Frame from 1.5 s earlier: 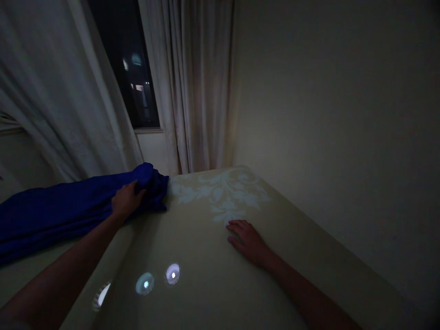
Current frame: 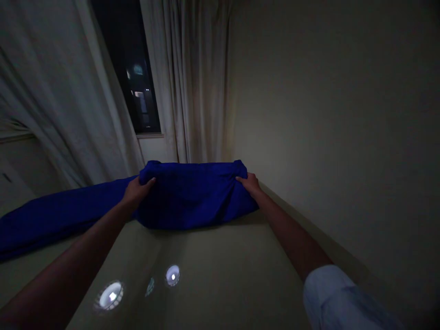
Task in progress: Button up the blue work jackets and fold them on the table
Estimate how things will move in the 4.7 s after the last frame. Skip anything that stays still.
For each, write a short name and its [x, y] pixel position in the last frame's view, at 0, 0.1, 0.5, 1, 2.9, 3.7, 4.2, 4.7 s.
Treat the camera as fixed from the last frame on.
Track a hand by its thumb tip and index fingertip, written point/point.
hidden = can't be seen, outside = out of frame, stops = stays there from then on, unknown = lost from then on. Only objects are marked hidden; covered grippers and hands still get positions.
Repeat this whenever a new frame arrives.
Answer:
blue work jacket: [194, 194] [198, 198] [205, 203] [212, 244] [196, 253] [189, 250] [197, 252] [190, 245]
left hand: [155, 179]/[152, 180] [154, 180]/[155, 181] [171, 195]/[164, 193] [134, 251]/[135, 256] [171, 324]/[185, 292] [170, 322]/[183, 295] stops
right hand: [235, 178]/[237, 178] [239, 175]/[239, 175] [250, 193]/[248, 194] [294, 209]/[275, 215] [201, 182]/[204, 181] [217, 165]/[216, 166] [224, 183]/[228, 178] [208, 161]/[207, 156]

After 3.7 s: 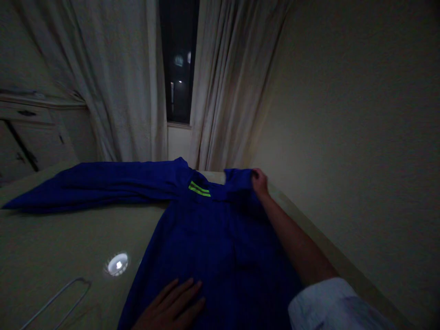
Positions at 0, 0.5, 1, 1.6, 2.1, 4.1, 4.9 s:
blue work jacket: [214, 252] [220, 256] [214, 247] [224, 265] [224, 264] [217, 252] [222, 244]
left hand: [191, 323]/[207, 299] [193, 329]/[206, 298] [192, 327]/[206, 300] outside/[206, 301] outside unknown
right hand: [251, 170]/[250, 171] [252, 189]/[257, 185] [240, 163]/[239, 158] [247, 267]/[232, 257] outside [246, 202]/[241, 193] [223, 193]/[225, 192]

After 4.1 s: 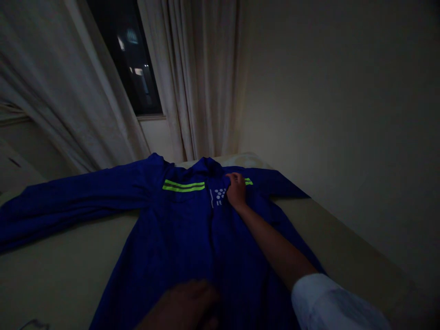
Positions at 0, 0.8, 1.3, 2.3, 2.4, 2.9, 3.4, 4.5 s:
blue work jacket: [206, 243] [211, 233] [211, 238] [212, 250] [212, 249] [212, 249] [213, 250] [212, 253]
right hand: [230, 185]/[224, 177] [205, 182]/[208, 179] [204, 179]/[205, 178] [209, 196]/[209, 190] [206, 193]/[207, 187] [205, 191]/[206, 189] [208, 190]/[206, 187] [209, 188]/[208, 188]

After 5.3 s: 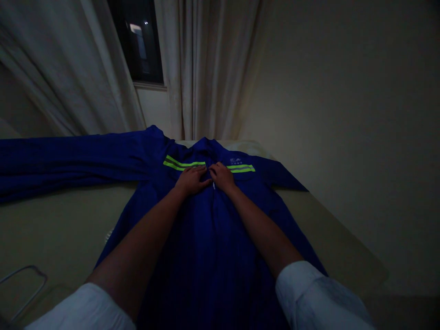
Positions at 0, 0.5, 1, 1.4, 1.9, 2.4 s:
blue work jacket: [206, 231] [209, 234] [214, 230] [208, 222] [208, 215] [208, 213]
right hand: [210, 170]/[209, 170] [222, 236]/[220, 237] outside [228, 202]/[226, 187] [219, 153]/[225, 143] [224, 151]/[222, 145]

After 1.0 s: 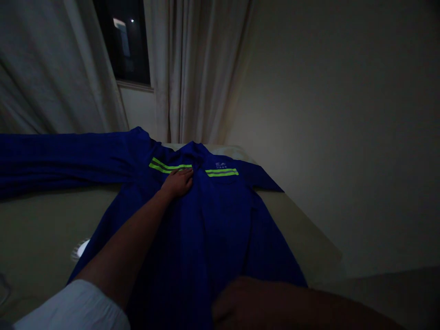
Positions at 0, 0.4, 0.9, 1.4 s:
blue work jacket: [199, 229] [193, 223] [193, 217] [194, 214]
right hand: outside/[221, 329] [213, 203]/[212, 189] [205, 156]/[212, 148] [210, 155]/[209, 149]

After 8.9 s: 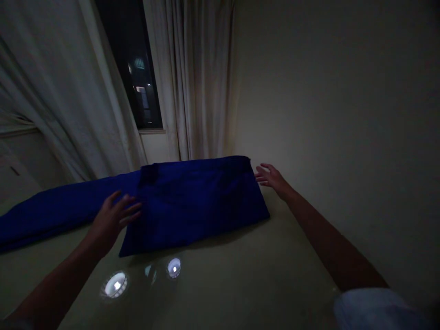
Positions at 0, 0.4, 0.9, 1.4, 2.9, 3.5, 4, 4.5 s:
blue work jacket: [198, 202] [197, 216] [272, 228] [255, 186] stops
blue work jacket: [69, 206] [69, 206] [69, 206] [69, 206] [160, 215] [175, 196] [197, 194] [190, 229]
left hand: [134, 203]/[126, 196] [174, 257]/[174, 254] unknown
right hand: [255, 169]/[256, 166] [252, 202]/[249, 204] [231, 237]/[231, 218] [216, 193]/[211, 188] [214, 183]/[208, 190] [230, 173]/[232, 159] [246, 177]/[243, 174] [287, 203]/[275, 208]

